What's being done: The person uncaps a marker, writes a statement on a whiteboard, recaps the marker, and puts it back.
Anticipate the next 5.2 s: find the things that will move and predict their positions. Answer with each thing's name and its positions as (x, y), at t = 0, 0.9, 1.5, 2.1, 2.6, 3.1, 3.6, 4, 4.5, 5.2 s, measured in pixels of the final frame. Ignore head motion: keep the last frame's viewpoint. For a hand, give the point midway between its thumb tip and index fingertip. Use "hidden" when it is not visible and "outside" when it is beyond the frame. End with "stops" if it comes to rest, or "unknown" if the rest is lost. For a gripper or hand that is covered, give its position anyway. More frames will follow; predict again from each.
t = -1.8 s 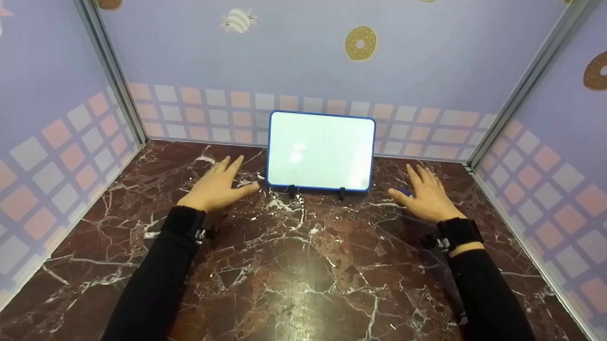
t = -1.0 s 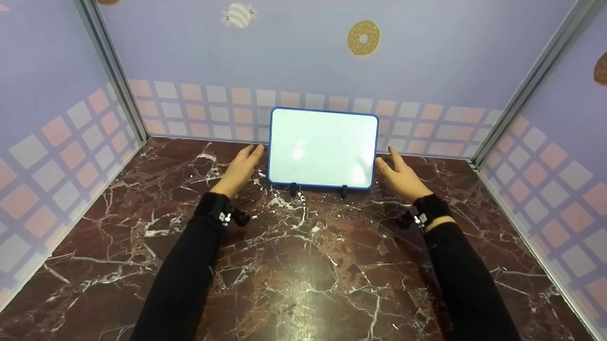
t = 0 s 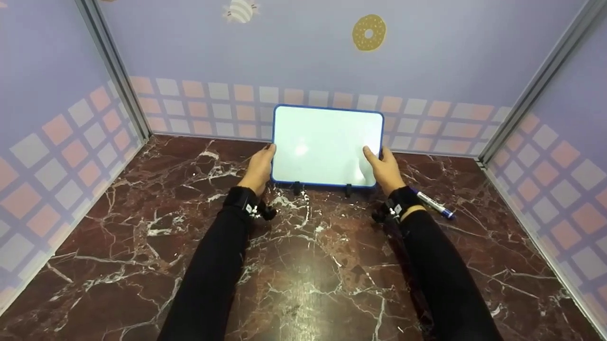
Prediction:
small blue-framed whiteboard: (327, 146) (326, 148) (329, 154) (330, 163) (331, 171) (333, 178) (334, 184) stops
left hand: (271, 144) (274, 148) (276, 155) (277, 163) (276, 172) (277, 179) (276, 182) stops
right hand: (367, 141) (366, 151) (368, 157) (372, 164) (374, 171) (377, 179) (379, 184) (380, 187) (380, 187) (399, 176)

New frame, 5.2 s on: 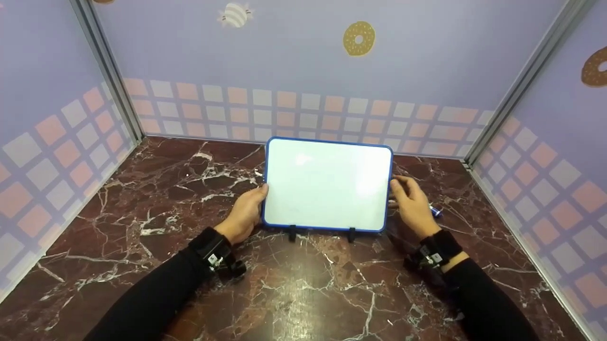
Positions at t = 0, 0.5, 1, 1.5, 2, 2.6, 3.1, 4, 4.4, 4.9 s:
white marker with blue end: (432, 208) (432, 208) (432, 208) (414, 198) (414, 198) (413, 198) (413, 193) (411, 168) (395, 172) (382, 176)
blue marker cap: (402, 190) (402, 190) (402, 190) (401, 190) (400, 189) (401, 189) (400, 181) (402, 146) (385, 150) (367, 154)
left hand: (269, 184) (269, 185) (269, 184) (269, 184) (269, 184) (269, 184) (271, 185) (270, 184) (269, 184) (259, 171)
right hand: (388, 175) (407, 173) (415, 181) (414, 192) (415, 201) (415, 202) (414, 195) (412, 167) (397, 170) (380, 174)

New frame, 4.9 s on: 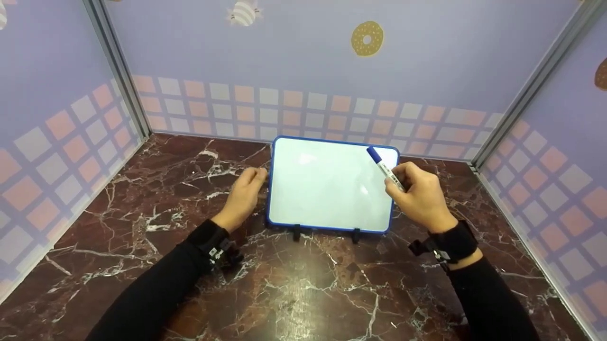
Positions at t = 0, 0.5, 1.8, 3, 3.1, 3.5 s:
white marker with blue end: (392, 177) (379, 177) (338, 196) (336, 193) stops
blue marker cap: (374, 154) (360, 156) (314, 180) (316, 185) (315, 186) hidden
left hand: (264, 170) (259, 146) (318, 177) (311, 180) stops
right hand: (386, 175) (374, 177) (334, 196) (332, 192) stops

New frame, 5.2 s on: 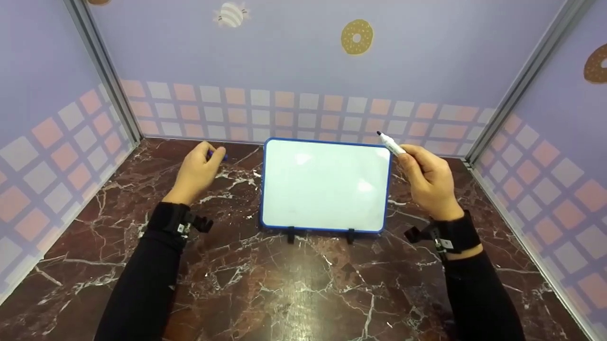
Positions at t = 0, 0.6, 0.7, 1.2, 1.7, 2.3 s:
blue marker cap: hidden (209, 169) (209, 172) (207, 180) (207, 183) hidden

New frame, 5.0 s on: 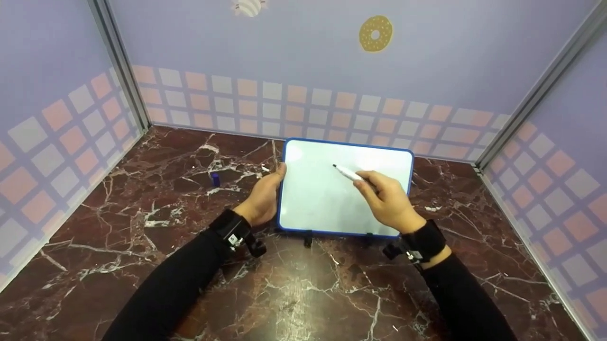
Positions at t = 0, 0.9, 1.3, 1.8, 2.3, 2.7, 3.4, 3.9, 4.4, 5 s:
white marker with blue end: (353, 176) (327, 183) (321, 181) (317, 180) (316, 181) (316, 182) (319, 181) (327, 182) (335, 186) (336, 185)
left hand: (293, 164) (292, 166) (292, 168) (288, 160) (284, 142) (305, 171) (301, 175) (305, 177) (315, 184) (315, 184)
right hand: (352, 177) (325, 183) (317, 180) (313, 179) (312, 180) (312, 182) (314, 181) (319, 179) stops

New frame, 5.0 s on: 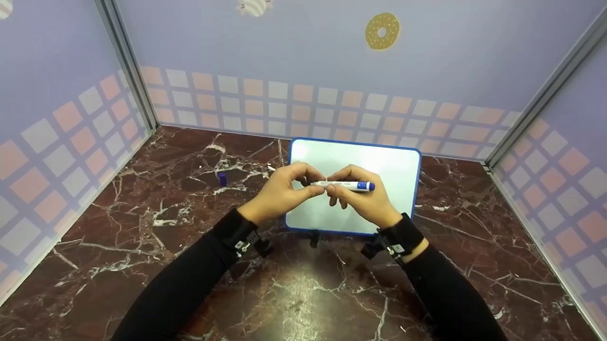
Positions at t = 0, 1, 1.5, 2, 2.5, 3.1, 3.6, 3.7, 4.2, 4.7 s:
white marker with blue end: (342, 185) (347, 179) (345, 178) (342, 179) (329, 181) (324, 177) (323, 179) (323, 180) (322, 180) (321, 185)
left hand: (321, 183) (285, 148) (289, 153) (297, 161) (297, 166) stops
right hand: (326, 182) (333, 173) (331, 174) (328, 174) (313, 176) (310, 173) (308, 174) (307, 174) (307, 176) (307, 181)

